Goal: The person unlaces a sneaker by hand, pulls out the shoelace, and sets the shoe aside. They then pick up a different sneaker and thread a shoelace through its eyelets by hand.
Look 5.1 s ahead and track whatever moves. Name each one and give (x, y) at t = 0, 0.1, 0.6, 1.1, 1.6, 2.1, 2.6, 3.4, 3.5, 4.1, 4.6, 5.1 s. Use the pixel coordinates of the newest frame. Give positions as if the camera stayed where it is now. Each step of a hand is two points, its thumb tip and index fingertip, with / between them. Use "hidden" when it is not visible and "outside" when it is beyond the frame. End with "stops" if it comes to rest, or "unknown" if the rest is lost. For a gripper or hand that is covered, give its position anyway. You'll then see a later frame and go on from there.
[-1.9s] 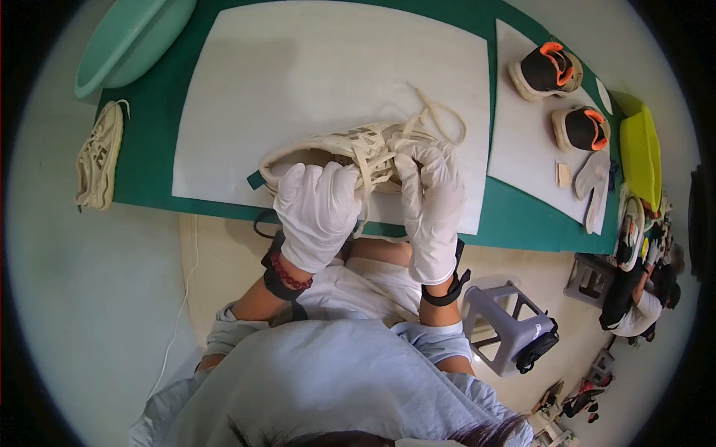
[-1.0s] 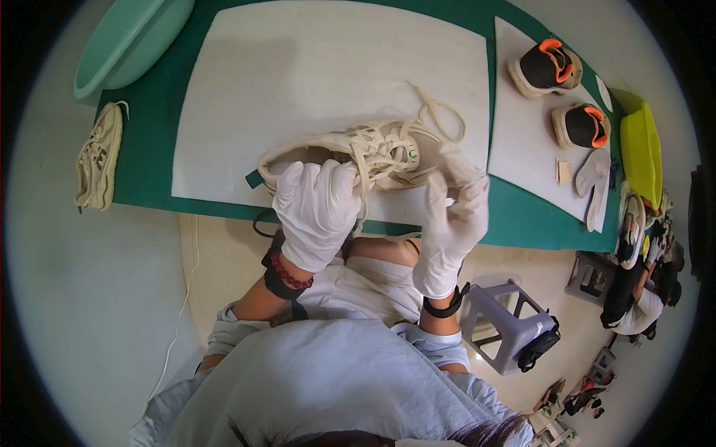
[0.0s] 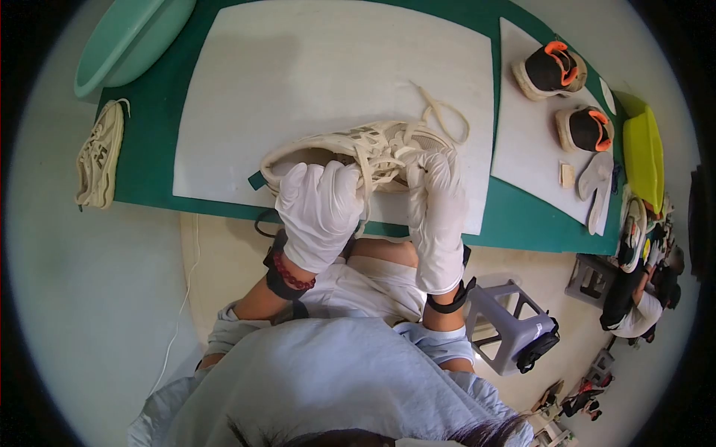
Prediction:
right hand: (405, 169)/(415, 164) (403, 171)/(412, 168) (399, 178)/(401, 169) (469, 145)/(471, 119) (456, 141)/(453, 124) (494, 130)/(491, 118) (406, 171)/(409, 154) (404, 177)/(406, 171) (404, 178)/(406, 173) (400, 193)/(404, 181) (400, 177)/(410, 151) (411, 165)/(413, 158)

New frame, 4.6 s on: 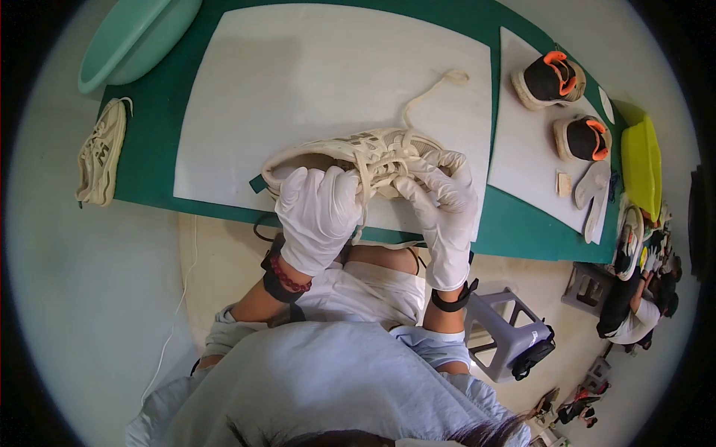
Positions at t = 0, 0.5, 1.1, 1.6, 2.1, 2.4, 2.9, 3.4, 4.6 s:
right hand: (398, 185)/(409, 159) (409, 173)/(412, 166) (408, 183)/(409, 172) (405, 189)/(404, 181) (406, 190)/(407, 188) (408, 193)/(407, 197) (406, 201)/(410, 207) (444, 190)/(445, 189) (397, 193)/(410, 210)

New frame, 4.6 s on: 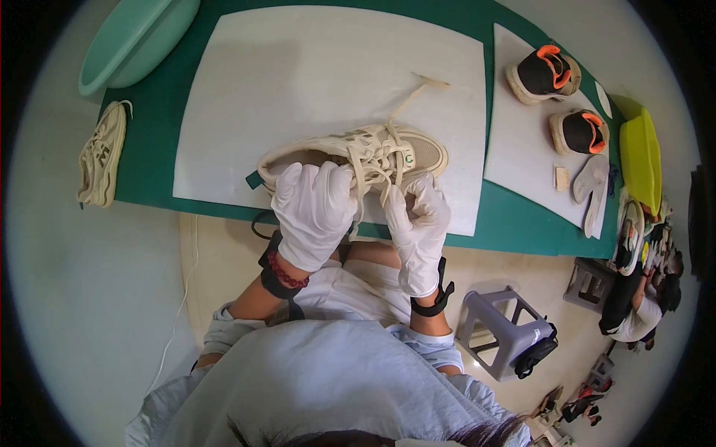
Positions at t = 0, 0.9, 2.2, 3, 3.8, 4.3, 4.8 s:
right hand: (391, 187)/(405, 204) (391, 189)/(399, 206) (392, 189)/(398, 198) (390, 180)/(399, 185) (395, 176)/(399, 183) (391, 183)/(400, 194) (388, 185)/(400, 198)

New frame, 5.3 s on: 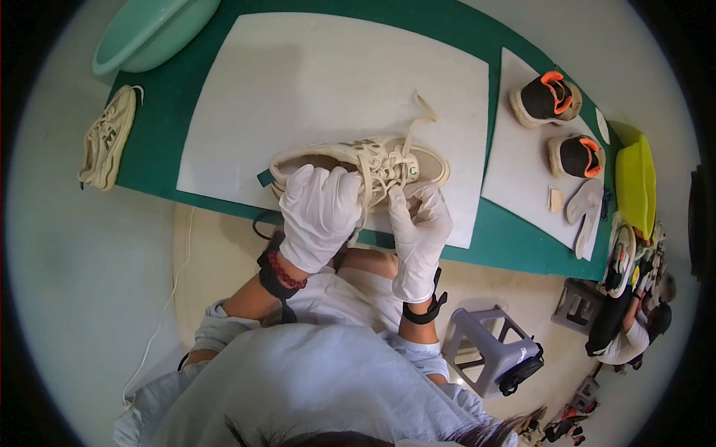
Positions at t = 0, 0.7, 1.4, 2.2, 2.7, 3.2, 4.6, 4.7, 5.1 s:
right hand: (393, 192)/(404, 205) (397, 178)/(407, 195) (394, 189)/(406, 199) (411, 180)/(421, 189) (399, 189)/(407, 194) (396, 193)/(406, 203) (396, 192)/(403, 196) (396, 193)/(403, 199) (393, 195)/(402, 203)

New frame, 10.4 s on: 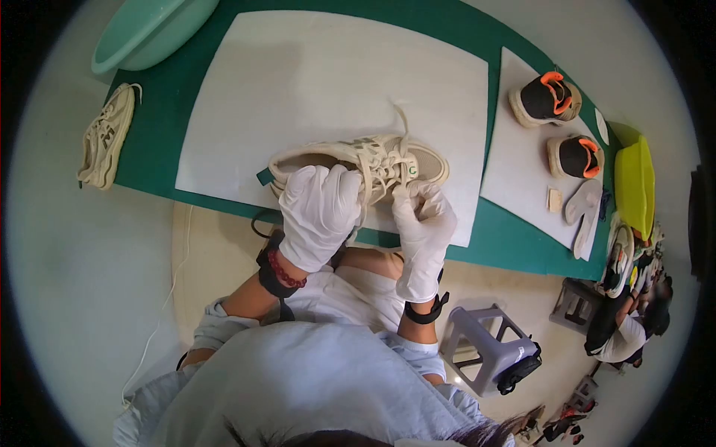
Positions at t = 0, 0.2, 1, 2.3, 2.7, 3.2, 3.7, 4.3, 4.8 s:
right hand: (397, 190)/(401, 196) (396, 193)/(401, 201) (396, 191)/(406, 207) (402, 185)/(402, 194) (396, 196)/(401, 206) (399, 187)/(401, 196) (396, 193)/(408, 208) (437, 171)/(441, 177) (435, 135)/(434, 147)

